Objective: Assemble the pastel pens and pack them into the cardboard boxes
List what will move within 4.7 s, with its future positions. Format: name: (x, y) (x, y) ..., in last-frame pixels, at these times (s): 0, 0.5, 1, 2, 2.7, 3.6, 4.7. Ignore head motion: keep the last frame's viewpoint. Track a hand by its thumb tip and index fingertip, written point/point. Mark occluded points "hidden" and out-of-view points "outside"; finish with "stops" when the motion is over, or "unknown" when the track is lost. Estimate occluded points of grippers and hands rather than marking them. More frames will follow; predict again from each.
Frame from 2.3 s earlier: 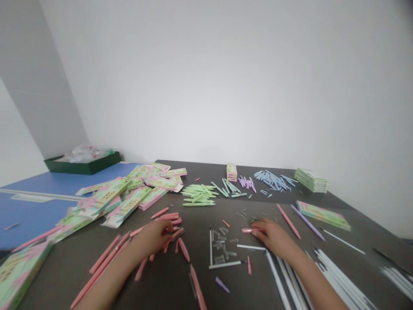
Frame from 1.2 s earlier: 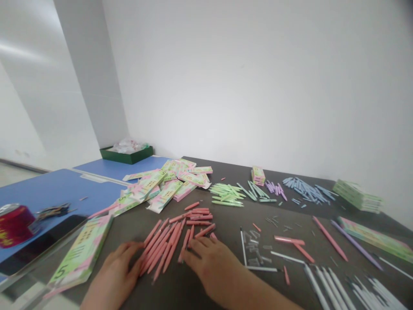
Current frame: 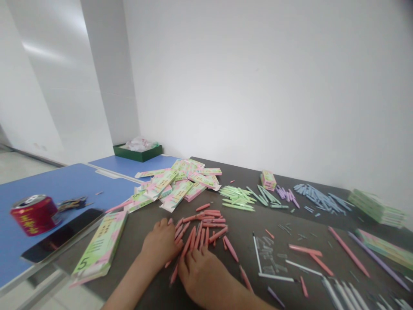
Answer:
bunch of pink pens: (174, 239) (173, 242) (178, 241) (224, 211) (271, 214) (270, 212) (250, 229)
pink pen: hidden hidden (208, 240) (268, 208) (306, 222) (308, 216) (251, 288)
left hand: (177, 240)/(174, 225) (181, 230)/(176, 230) (182, 231)/(181, 231) (234, 192)/(225, 201) (281, 192)/(284, 201) (277, 198)/(280, 202) (260, 209)/(263, 213)
right hand: (183, 273)/(180, 260) (187, 277)/(187, 271) (212, 251)/(203, 244) (289, 221)/(287, 222) (313, 240)/(298, 241) (309, 232)/(301, 227) outside/(245, 286)

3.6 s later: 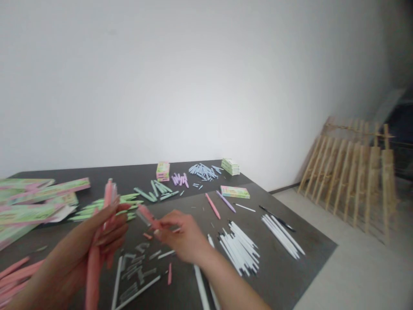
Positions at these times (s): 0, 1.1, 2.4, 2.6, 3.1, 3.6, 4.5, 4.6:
bunch of pink pens: (100, 241) (60, 293) (71, 301) (82, 309) (104, 296) (116, 287) (130, 279) (130, 278)
pink pen: (150, 219) outside outside hidden hidden hidden hidden hidden
pink pen: hidden hidden (89, 276) (99, 298) (131, 268) (134, 268) (148, 262) (146, 262)
left hand: (124, 210)/(120, 216) (97, 238)/(96, 245) (102, 248)/(118, 242) (122, 261)/(136, 262) (134, 269)/(141, 270) (145, 273)/(140, 277) (148, 284)/(143, 293) (149, 287)/(145, 294)
right hand: (156, 234)/(152, 231) outside (110, 296)/(103, 302) (139, 243)/(141, 229) (157, 228)/(165, 221) (153, 231)/(162, 221) (158, 225)/(161, 218) (160, 223)/(161, 219)

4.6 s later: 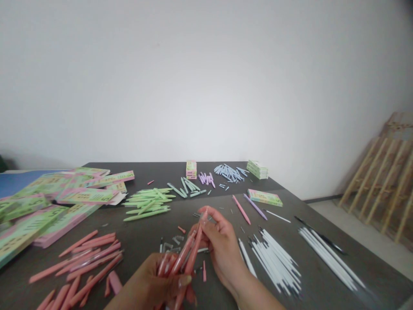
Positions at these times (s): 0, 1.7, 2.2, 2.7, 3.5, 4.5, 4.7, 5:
bunch of pink pens: (179, 264) hidden hidden (140, 251) (148, 267) (156, 275) (157, 275) (154, 273)
pink pen: (193, 253) (196, 244) (192, 252) (157, 234) (152, 237) (167, 247) (169, 247) (165, 240)
right hand: (204, 218)/(202, 215) (208, 223)/(202, 214) (209, 221)/(207, 223) (194, 229)/(193, 230) (180, 245)/(183, 249) (181, 253)/(189, 265) (182, 254)/(191, 266) (184, 255)/(190, 267)

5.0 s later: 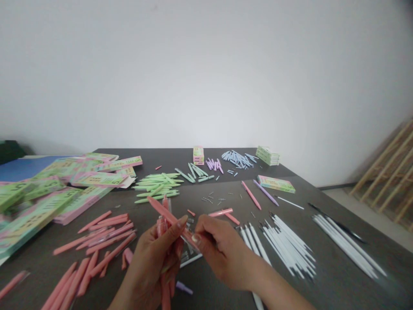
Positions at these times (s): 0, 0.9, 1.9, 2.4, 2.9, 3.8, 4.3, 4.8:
bunch of pink pens: (165, 255) (159, 250) (161, 238) (159, 242) (157, 247) (156, 230) (161, 229) (167, 229)
pink pen: (174, 223) (171, 220) (168, 220) (167, 218) (167, 223) (197, 215) (214, 201) (253, 190)
left hand: (188, 220)/(178, 248) (178, 214)/(172, 235) (178, 223)/(179, 227) (178, 223)/(176, 229) (177, 228)/(178, 229) (175, 210)/(178, 230) unknown
right hand: (195, 238)/(202, 250) (219, 249)/(223, 263) unknown

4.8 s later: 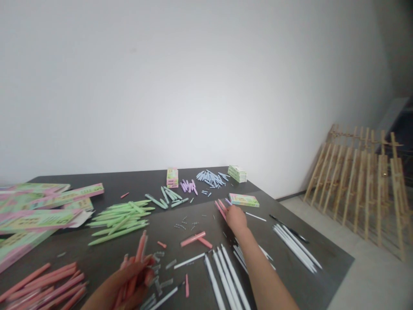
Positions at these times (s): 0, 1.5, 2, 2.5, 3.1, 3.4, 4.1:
bunch of pink pens: (132, 271) hidden hidden (134, 287) outside outside outside
pink pen: hidden (174, 255) (174, 253) (170, 255) (166, 269) outside hidden
right hand: (224, 211)/(227, 209) (169, 260)/(179, 245) (201, 218)/(178, 227) (180, 238)/(180, 217) (173, 245)/(183, 212) (143, 304)/(133, 280) (121, 305)/outside

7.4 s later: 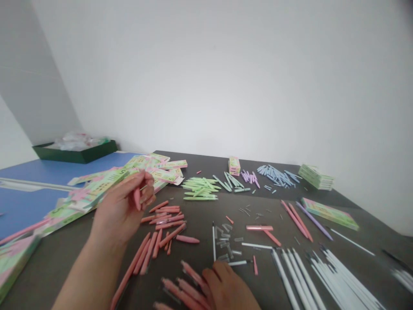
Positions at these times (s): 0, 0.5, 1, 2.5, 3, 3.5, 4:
pink pen: (197, 279) (194, 284) (192, 289) hidden hidden hidden hidden
pink pen: (131, 269) (131, 269) (110, 251) (229, 219) (242, 207) (237, 206) (238, 209)
left hand: (145, 178)/(147, 183) (120, 277)/(112, 274) (92, 278)/(98, 282) (205, 207)/(205, 208) (246, 205)/(242, 212) (242, 206)/(236, 210) (241, 206)/(235, 210)

